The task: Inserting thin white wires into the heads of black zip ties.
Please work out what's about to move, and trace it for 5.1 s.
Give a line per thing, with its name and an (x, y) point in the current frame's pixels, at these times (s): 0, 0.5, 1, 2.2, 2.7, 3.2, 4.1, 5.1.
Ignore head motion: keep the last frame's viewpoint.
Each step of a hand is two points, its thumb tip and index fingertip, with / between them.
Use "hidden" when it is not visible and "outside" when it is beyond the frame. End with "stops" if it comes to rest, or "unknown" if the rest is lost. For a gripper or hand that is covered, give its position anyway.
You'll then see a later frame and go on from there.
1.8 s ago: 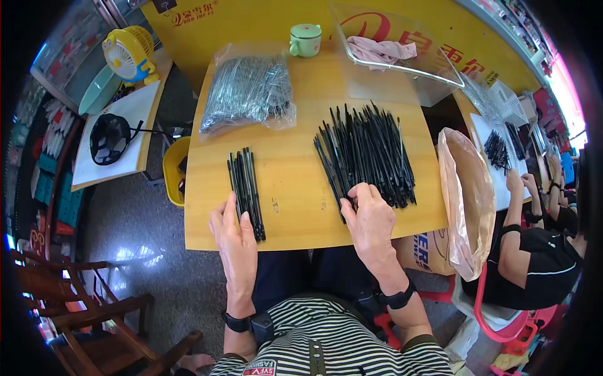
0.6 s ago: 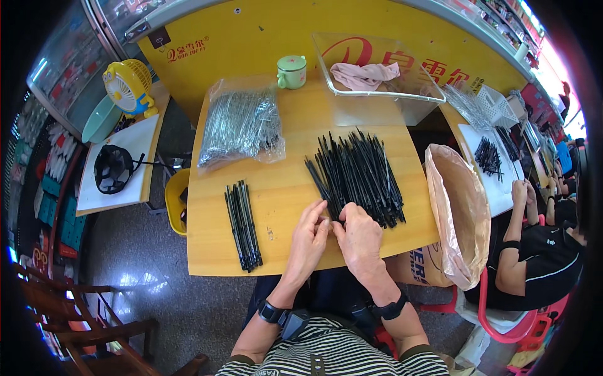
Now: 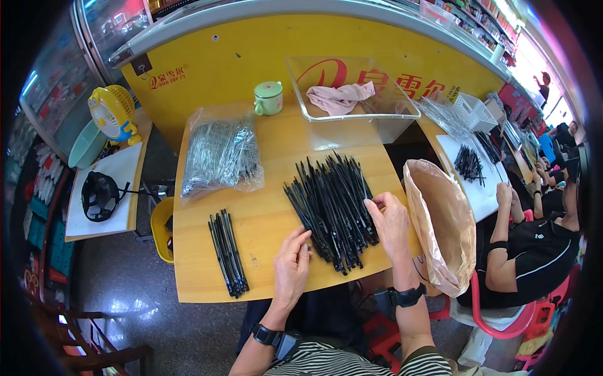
black hinged rib (zip tie): (367, 193) (369, 184) (364, 185) (392, 274) (334, 262) (303, 263) (269, 253) (276, 247)
left hand: (304, 246)/(310, 235) (315, 241)/(316, 228) (304, 242)/(309, 233) (304, 246)/(303, 233) (315, 276)/(327, 262) (310, 277)/(322, 279) (283, 265)/(294, 265) (293, 269)/(302, 264)
right hand: (371, 202)/(377, 204) (374, 195)/(378, 195) (369, 203)/(372, 199) (393, 298)/(393, 294) (332, 280)/(325, 279) (313, 293)/(307, 297) (291, 258)/(299, 254) (266, 183)/(273, 185)

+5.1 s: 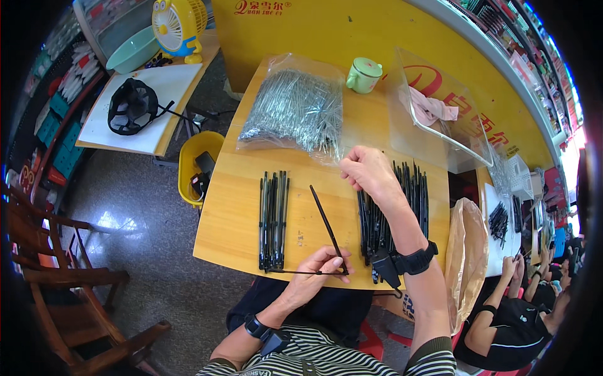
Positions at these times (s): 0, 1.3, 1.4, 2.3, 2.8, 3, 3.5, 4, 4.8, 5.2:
black hinged rib (zip tie): (329, 230) (327, 229) (326, 229) (349, 247) (355, 249) stops
thin silver wire: hidden (344, 186) (346, 185) (388, 257) (385, 258) (386, 251) (386, 252) (384, 253) stops
left hand: (338, 259)/(348, 257) (337, 258)/(345, 253) (337, 258)/(345, 253) (346, 291)/(351, 261) (345, 293)/(356, 264) stops
right hand: (345, 162)/(349, 166) (348, 201)/(348, 204) (350, 207)/(350, 210) (369, 274)/(366, 273) stops

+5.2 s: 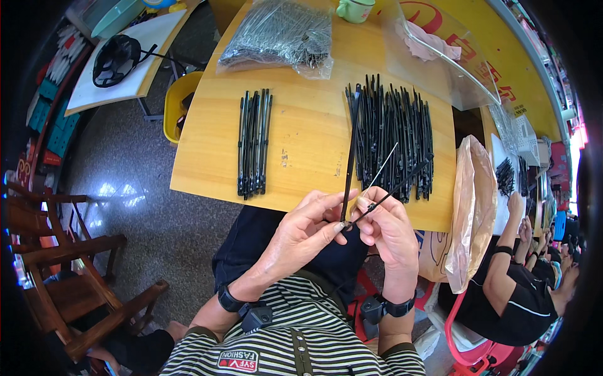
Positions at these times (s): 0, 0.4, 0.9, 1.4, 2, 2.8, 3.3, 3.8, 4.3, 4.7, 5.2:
black hinged rib (zip tie): (350, 169) (350, 171) (336, 166) (343, 165) (345, 163) (364, 160) (361, 155) (358, 157) (364, 165) (351, 160) (230, 132)
thin silver wire: (379, 173) (386, 173) (395, 169) (387, 159) (390, 166) (396, 169) (395, 165) (389, 164) (389, 163) (376, 154) hidden
left hand: (341, 225)/(351, 193) (339, 223)/(348, 195) (334, 214)/(337, 202) (336, 213)/(334, 209) (336, 216)/(334, 210) (347, 205)/(344, 202) (343, 198)/(339, 196) (344, 196)/(338, 193) (349, 194)/(347, 191) (340, 190)/(340, 183) (229, 163)/(225, 144)
right hand: (367, 199)/(364, 204) (370, 194)/(368, 199) (366, 194)/(363, 198) (351, 193)/(359, 178) (367, 194)/(365, 175) (389, 178)/(377, 183) (379, 182)/(367, 172) (369, 187)/(364, 174) (365, 186)/(369, 176) (363, 182)/(364, 162) (358, 190)/(358, 175)

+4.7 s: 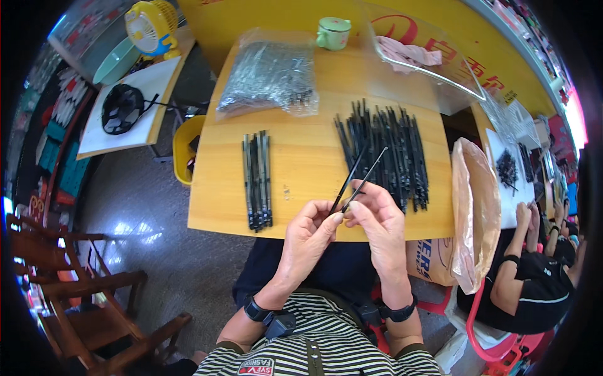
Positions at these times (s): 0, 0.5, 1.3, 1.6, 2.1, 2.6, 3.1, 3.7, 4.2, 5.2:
black hinged rib (zip tie): (345, 186) (237, 173) hidden hidden hidden hidden hidden hidden hidden hidden
black hinged rib (zip tie): hidden hidden (344, 153) (341, 152) (336, 169) (325, 182) (308, 177) (309, 171) (306, 170) (338, 186)
thin silver wire: hidden hidden hidden hidden hidden hidden hidden hidden (310, 121) (382, 199)
left hand: (338, 215)/(338, 208) (239, 201)/(233, 184) (276, 196)/(257, 173) (280, 197)/(249, 168) (277, 192)/(256, 167) (331, 208)/(343, 205) (316, 211)/(327, 206) (320, 211)/(331, 209) (319, 211)/(330, 207) (334, 233)/(341, 215)
right hand: (357, 204)/(358, 186) (355, 211)/(354, 198) (350, 187)/(360, 184) (352, 182)/(360, 182) (350, 188)/(354, 193) (344, 206)/(350, 205) (319, 231)/(321, 221) (304, 102)/(312, 104) (317, 134)/(320, 135) (367, 214)/(365, 213)

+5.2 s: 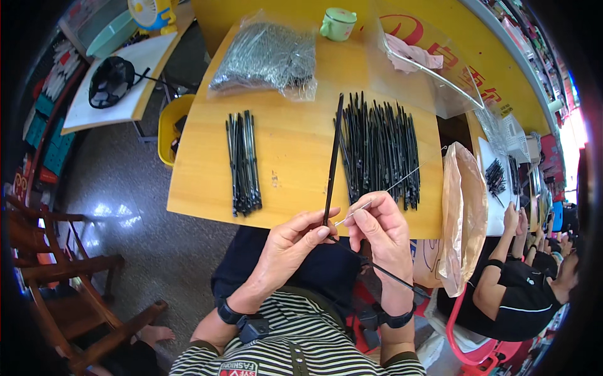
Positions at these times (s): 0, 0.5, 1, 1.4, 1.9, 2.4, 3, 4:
black hinged rib (zip tie): (332, 179) (332, 185) (336, 185) (335, 185) (332, 186) (321, 183) (345, 190) (346, 188)
thin silver wire: (379, 196) (383, 208) (382, 202) (381, 199) (379, 200) (371, 216) (390, 198) (388, 202)
left hand: (324, 228)/(332, 210) (334, 244)/(346, 223) (337, 245)/(345, 221) (335, 245)/(344, 221) (335, 246)/(344, 225) (329, 243)/(335, 227) (335, 241)/(337, 237) (335, 237)/(333, 235)
right hand: (362, 210)/(359, 209) (363, 226)/(359, 222) (361, 225)/(357, 223) (361, 223)/(357, 223) (360, 223)/(357, 223) (366, 227)/(363, 228) (374, 222)/(366, 219) (378, 213)/(370, 198)

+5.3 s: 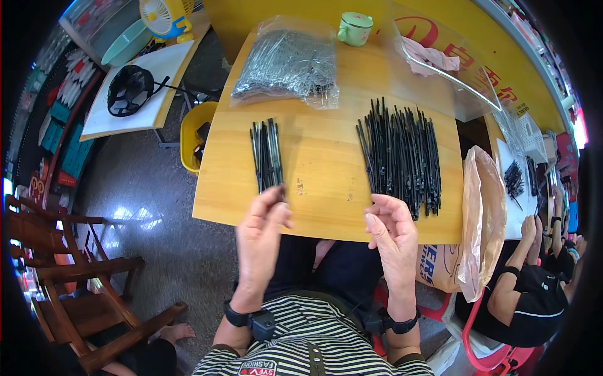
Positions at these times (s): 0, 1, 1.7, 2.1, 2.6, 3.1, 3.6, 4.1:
black hinged rib (zip tie): (279, 174) hidden (247, 173) stops
black hinged rib (zip tie): hidden (372, 173) (356, 184) (328, 168) (304, 159) (327, 169) (326, 175) (309, 185)
thin silver wire: hidden hidden hidden hidden hidden (328, 100) (326, 107) (325, 116)
left hand: (285, 207)/(284, 189) (288, 199)/(283, 175) (355, 227)/(362, 222) (338, 214)/(346, 210) (318, 204)/(327, 201) (334, 214)/(343, 212) (332, 221)/(342, 219) (316, 227)/(327, 225)
right hand: (372, 217)/(376, 200) (378, 199)/(384, 191) (368, 238)/(361, 228) (350, 234)/(355, 224) (342, 125)/(349, 127) (333, 104)/(335, 99) (333, 116)/(331, 120) (327, 133)/(331, 135)

